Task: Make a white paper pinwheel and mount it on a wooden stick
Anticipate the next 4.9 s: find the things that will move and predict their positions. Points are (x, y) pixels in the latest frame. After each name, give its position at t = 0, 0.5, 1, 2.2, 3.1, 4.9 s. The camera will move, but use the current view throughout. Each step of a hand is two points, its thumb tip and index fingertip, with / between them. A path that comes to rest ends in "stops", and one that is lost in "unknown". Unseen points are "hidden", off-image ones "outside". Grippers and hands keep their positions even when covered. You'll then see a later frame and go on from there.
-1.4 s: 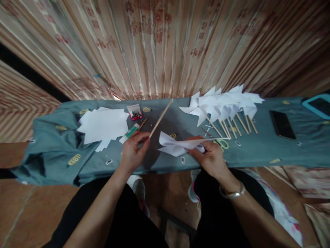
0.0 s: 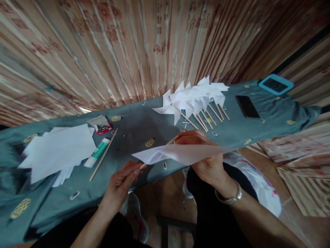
white paper pinwheel: (179, 154) (177, 153) (172, 138) (163, 144) (151, 169) (154, 191)
wooden stick: (159, 152) (157, 154) (144, 166) (145, 165) (139, 172) (110, 201)
left hand: (141, 169)/(147, 165) (138, 170)/(144, 165) (140, 172)/(146, 167) (137, 178)/(143, 175) (142, 173)/(146, 176) (132, 193)/(144, 184)
right hand: (182, 148)/(176, 145) (180, 149)/(174, 147) (173, 139)/(174, 137) (163, 144)/(164, 139) (151, 170)/(149, 167) (160, 186)/(144, 180)

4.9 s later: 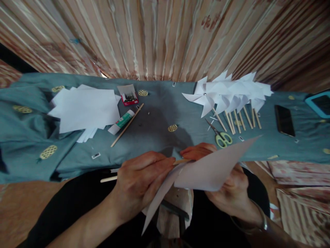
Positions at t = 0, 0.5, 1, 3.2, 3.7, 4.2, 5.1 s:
white paper pinwheel: (192, 175) (190, 168) (183, 150) hidden hidden (165, 180) (185, 163)
wooden stick: (144, 171) (147, 169) (161, 152) (134, 124) (134, 125) (135, 123) (161, 147)
left hand: (167, 170)/(182, 165) (167, 165)/(178, 161) (178, 153)/(176, 154) (136, 127)/(138, 125) (135, 127)/(138, 125) (142, 119)/(143, 122) (181, 153)/(179, 151)
right hand: (194, 171)/(185, 161) (194, 165)/(182, 160) (185, 149)/(180, 136) unknown

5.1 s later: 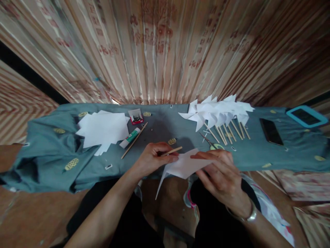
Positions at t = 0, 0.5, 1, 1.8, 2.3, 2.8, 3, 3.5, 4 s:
white paper pinwheel: (181, 165) (178, 166) (176, 159) (179, 164) (179, 162) (183, 163) (184, 167) (191, 167) (191, 166)
wooden stick: (163, 155) (163, 156) (167, 152) (169, 156) (170, 155) (166, 156) (167, 150) (168, 155) (167, 157)
left hand: (178, 158)/(177, 158) (177, 158)/(174, 162) (182, 153)/(178, 156) (187, 156)/(181, 160) (187, 155)/(181, 160) (177, 143)/(180, 150) (176, 146)/(178, 146) (177, 152)/(180, 155) (178, 154)/(183, 155)
right hand: (197, 165)/(193, 162) (193, 166)/(190, 162) (179, 160)/(175, 150) (181, 162)/(178, 159) (182, 160)/(180, 160) (187, 159)/(184, 161) (190, 163)/(184, 160) (195, 165)/(188, 156) (195, 160)/(189, 155)

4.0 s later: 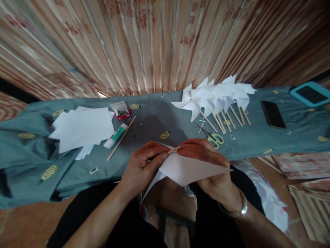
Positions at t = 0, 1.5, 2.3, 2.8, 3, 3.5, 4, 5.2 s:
white paper pinwheel: (181, 169) (182, 170) (182, 169) (183, 171) (182, 169) (180, 168) (176, 160) (167, 161)
wooden stick: (155, 158) (154, 160) (154, 161) (155, 161) (154, 160) (153, 163) (148, 170) (166, 201)
left hand: (167, 154)/(173, 154) (168, 154)/(174, 155) (169, 155)/(173, 154) (168, 155)/(175, 155) (168, 155)/(174, 155) (169, 156)/(174, 156) (166, 162)/(173, 158) (172, 172)/(168, 174)
right hand: (186, 161)/(178, 155) (185, 162)/(178, 157) (186, 160)/(179, 158) (184, 165)/(179, 158) (186, 160)/(180, 159) (189, 159)/(180, 157) (179, 156)/(176, 157) (169, 159)/(167, 158)

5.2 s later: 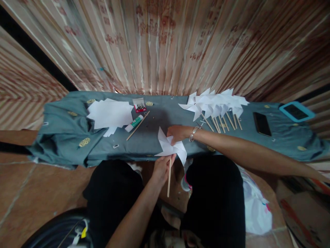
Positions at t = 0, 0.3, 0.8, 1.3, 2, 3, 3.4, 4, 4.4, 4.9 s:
white paper pinwheel: (172, 146) (171, 146) (171, 145) (171, 145) (171, 145) (171, 142) (170, 124) (166, 98) (172, 99) (171, 100)
wooden stick: (169, 174) (173, 173) (172, 171) (171, 172) (170, 173) (169, 171) (169, 154) (169, 123) (173, 122) (172, 123)
left hand: (175, 154)/(172, 154) (177, 156)/(177, 157) (175, 154)/(177, 157) (174, 153)/(178, 157) (173, 152)/(177, 157) (174, 153)/(177, 157) (173, 137)/(177, 140) (170, 110)/(172, 112) (176, 117)/(175, 119) (175, 125)/(173, 122)
right hand: (173, 145)/(171, 145) (173, 144)/(171, 144) (173, 144)/(174, 143) (172, 144)/(173, 143) (173, 145)/(172, 144) (173, 142)/(176, 141) (201, 111)/(201, 109) (169, 130)/(168, 133) (172, 128)/(173, 131) (183, 121)/(180, 126)

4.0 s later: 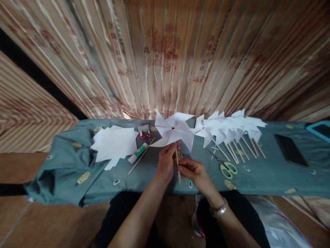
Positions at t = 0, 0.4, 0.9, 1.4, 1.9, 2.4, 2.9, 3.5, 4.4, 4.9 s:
white paper pinwheel: (173, 129) (180, 128) (179, 129) (188, 133) (191, 133) (190, 134) (190, 135) (187, 132) (188, 133) (191, 138)
wooden stick: (177, 158) (183, 154) (182, 155) (187, 158) (189, 162) (187, 162) (186, 161) (185, 158) (186, 159) (187, 164)
left hand: (179, 143)/(180, 142) (186, 150)/(184, 150) (185, 158)/(182, 153) (190, 163)/(188, 157) (192, 164)/(190, 158) (190, 164)/(189, 159) (190, 166)/(187, 160) (188, 163)/(185, 157) (189, 163)/(186, 157) (193, 170)/(187, 162)
right hand: (178, 168)/(177, 168) (182, 164)/(182, 165) (194, 155)/(191, 158) (200, 151)/(200, 148) (196, 155)/(196, 155) (222, 143)/(216, 144) (214, 143)/(213, 142) (205, 148)/(202, 148) (197, 154)/(194, 162) (221, 140)/(220, 138)

